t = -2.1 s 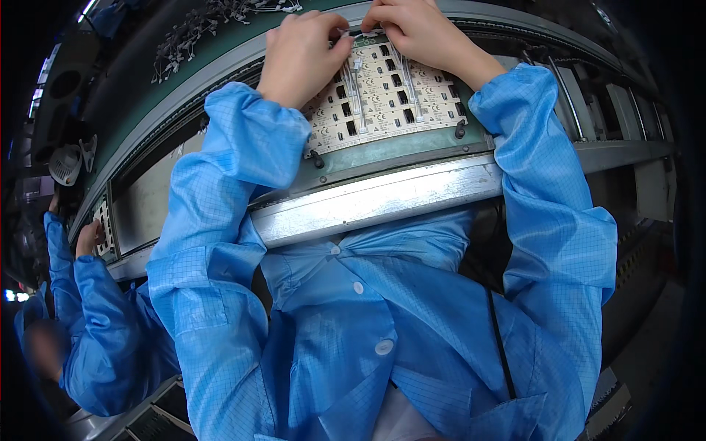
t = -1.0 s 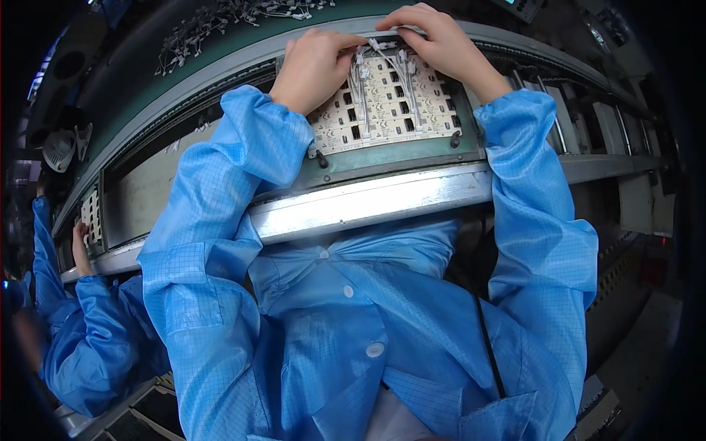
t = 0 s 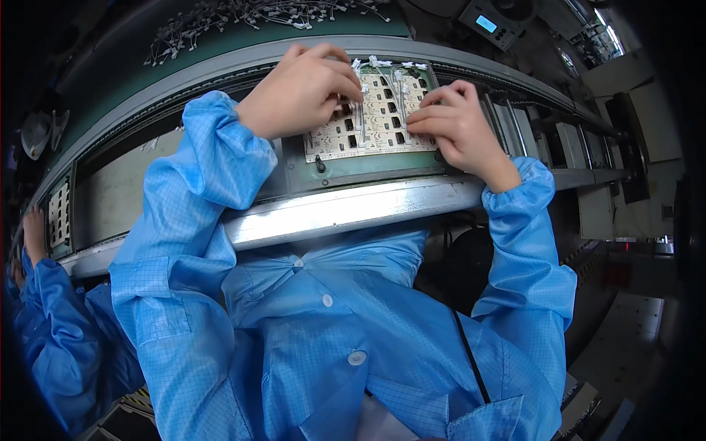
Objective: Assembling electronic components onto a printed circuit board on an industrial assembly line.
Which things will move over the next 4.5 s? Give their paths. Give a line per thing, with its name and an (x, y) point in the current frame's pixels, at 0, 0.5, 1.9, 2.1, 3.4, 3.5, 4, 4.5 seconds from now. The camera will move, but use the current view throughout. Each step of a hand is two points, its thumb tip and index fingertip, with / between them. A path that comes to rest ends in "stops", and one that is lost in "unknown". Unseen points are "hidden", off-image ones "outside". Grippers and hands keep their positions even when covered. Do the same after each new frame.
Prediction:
green carrier with white circuit board panel: (370, 117) (361, 116) (366, 120) (380, 120) (575, 125) (575, 126) (588, 133) (590, 129)
left hand: (326, 94)/(352, 95) (271, 104)/(302, 102) (255, 79)/(265, 67) (256, 88)/(270, 74) (204, 255)/(188, 239) (199, 242)/(187, 226) (206, 201)/(185, 195) (168, 220)/(169, 219)
right hand: (438, 124)/(416, 124) (421, 141)/(393, 142) (274, 140)/(292, 131) (292, 137)/(313, 130) (579, 133)/(587, 123) (581, 138)/(590, 131) (582, 152)/(603, 140) (590, 145)/(594, 136)

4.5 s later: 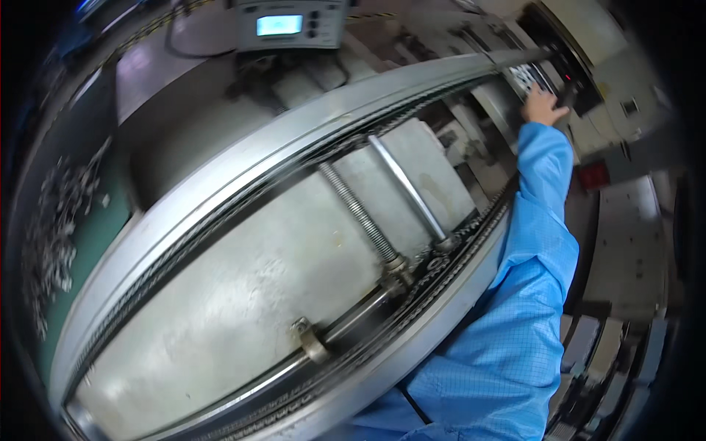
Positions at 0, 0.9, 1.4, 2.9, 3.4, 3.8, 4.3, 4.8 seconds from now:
green carrier with white circuit board panel: (527, 78) (574, 123) stops
white wire with connector: hidden hidden hidden (75, 254) (78, 254) (69, 260) (49, 225) (46, 329)
left hand: outside outside/(149, 440) (55, 339)/(52, 329) (66, 351)/(59, 345) (65, 338)/(59, 331) (59, 348)/(56, 342) (56, 351)/(53, 345) (67, 357)/(64, 351)
right hand: (533, 99)/(535, 85) (192, 178)/(177, 165) (96, 235)/(94, 222) (89, 255)/(83, 234) (92, 257)/(94, 248) (83, 251)/(85, 247) (51, 215)/(62, 209) (58, 327)/(57, 315)

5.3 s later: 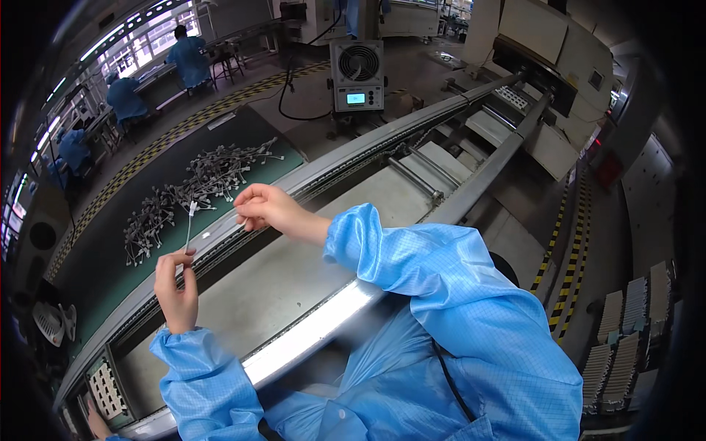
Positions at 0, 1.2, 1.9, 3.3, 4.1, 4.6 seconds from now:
green carrier with white circuit board panel: (107, 391) (142, 361) (271, 275) stops
white wire with connector: (190, 226) hidden (114, 236) (196, 264) (195, 267) (197, 270)
white wire with connector: (223, 228) (248, 188) (228, 198) (226, 243) stops
white wire with connector: hidden hidden hidden (221, 179) (256, 178) (254, 214)
left hand: (186, 269)/(187, 264) (107, 370)/(108, 379) (147, 244)/(146, 241) (218, 281)/(216, 275) (210, 294)/(210, 285) (197, 208)/(194, 195)
right hand: (238, 206)/(237, 206) (258, 178)/(252, 175) (245, 203)/(244, 200) (221, 181)/(221, 175) (273, 183)/(271, 178) (273, 217)/(272, 212)

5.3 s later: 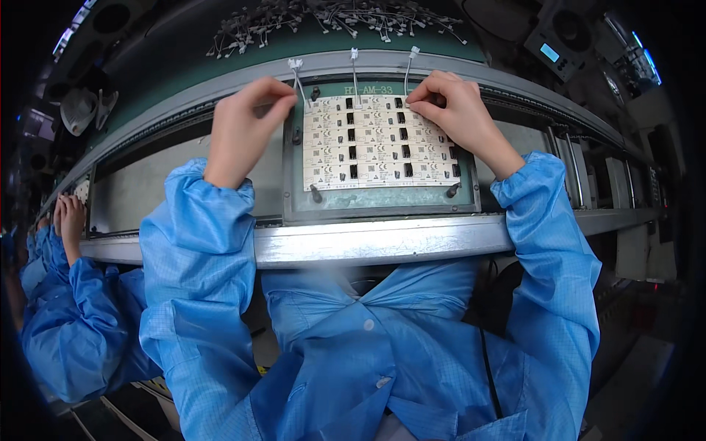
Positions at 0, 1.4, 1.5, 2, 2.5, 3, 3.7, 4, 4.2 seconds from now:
white wire with connector: (296, 77) (309, 90) (309, 90) (313, 95) stops
white wire with connector: hidden (414, 23) (418, 21) (458, 30) (339, 57) (349, 87) stops
white wire with connector: hidden hidden hidden hidden (331, 4) (314, 23) (303, 95) (306, 103) (307, 106)
left hand: (290, 93)/(290, 89) (302, 122)/(304, 121) (302, 124)/(302, 123) (309, 73)/(307, 72) (316, 6)/(316, 2) (298, 23)/(294, 25) (311, 132)/(311, 128) (308, 138)/(309, 136) (306, 142)/(306, 137)
right hand: (417, 105)/(417, 102) (420, 22)/(425, 24) (423, 21)/(426, 24) (472, 27)/(464, 24) (371, 84)/(367, 77) (377, 116)/(380, 114) (353, 33)/(354, 27) (366, 32)/(366, 29) (356, 12)/(360, 10)

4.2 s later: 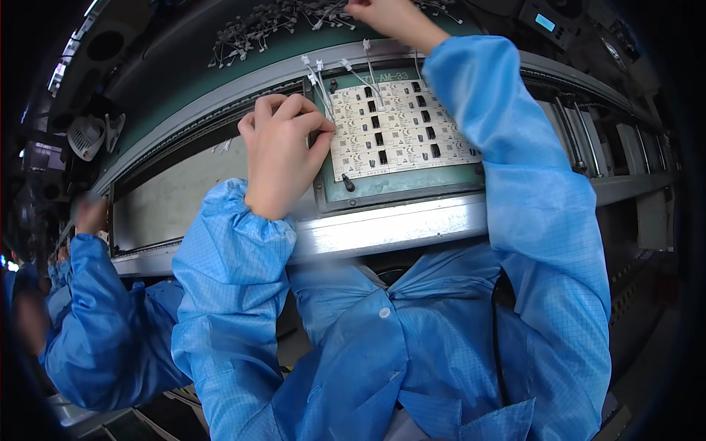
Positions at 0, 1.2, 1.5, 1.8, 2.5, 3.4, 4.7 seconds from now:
white wire with connector: (322, 99) (340, 101) stops
white wire with connector: (342, 12) (406, 27) (382, 85) (384, 90) (391, 89) stops
white wire with connector: hidden hidden (349, 32) (348, 29) (274, 17) (330, 104) (338, 113)
white wire with connector: hidden hidden hidden hidden hidden (372, 7) (412, 22)
left hand: (325, 136)/(324, 131) (335, 127)/(338, 120) (318, 45)/(330, 34) (329, 42)/(326, 41) (249, 38)/(249, 30) (335, 142)/(335, 133) (341, 162)/(337, 151)
right hand: (352, 8)/(356, 6) (419, 39)/(414, 37) (391, 92)/(394, 86) (398, 120)/(399, 114) (416, 127)/(400, 123) (394, 8)/(400, 10) (446, 18)/(437, 19)

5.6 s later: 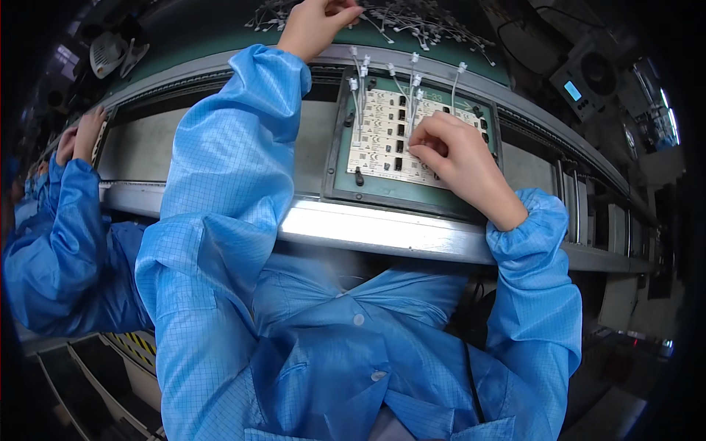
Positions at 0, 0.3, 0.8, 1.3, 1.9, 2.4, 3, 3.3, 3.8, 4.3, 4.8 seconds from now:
white wire with connector: (374, 25) (376, 33) (386, 60) (335, 55) (364, 126) (365, 122) (362, 129) (362, 131) (365, 134) stops
white wire with connector: hidden hidden hidden hidden (434, 12) (478, 69) (481, 74) (483, 76) (485, 81) (488, 94) (474, 86)
left hand: (358, 14)/(351, 12) (359, 27)/(356, 26) (379, 53)/(380, 51) (350, 89)/(348, 83) (357, 151)/(360, 145) (345, 155)/(344, 147) (347, 149)/(346, 143) (337, 154)/(346, 149) (334, 165)/(346, 160) (337, 156)/(343, 152) (359, 78)/(363, 69)
right hand: (416, 148)/(419, 145) (418, 152)/(420, 147) (426, 150)/(426, 145) (440, 129)/(420, 120) (441, 4)/outside (509, 41)/(505, 32) (494, 40)/(492, 41) (496, 38)/(492, 41) (518, 84)/(512, 84) (518, 92)/(514, 93) (486, 108)/(482, 103)

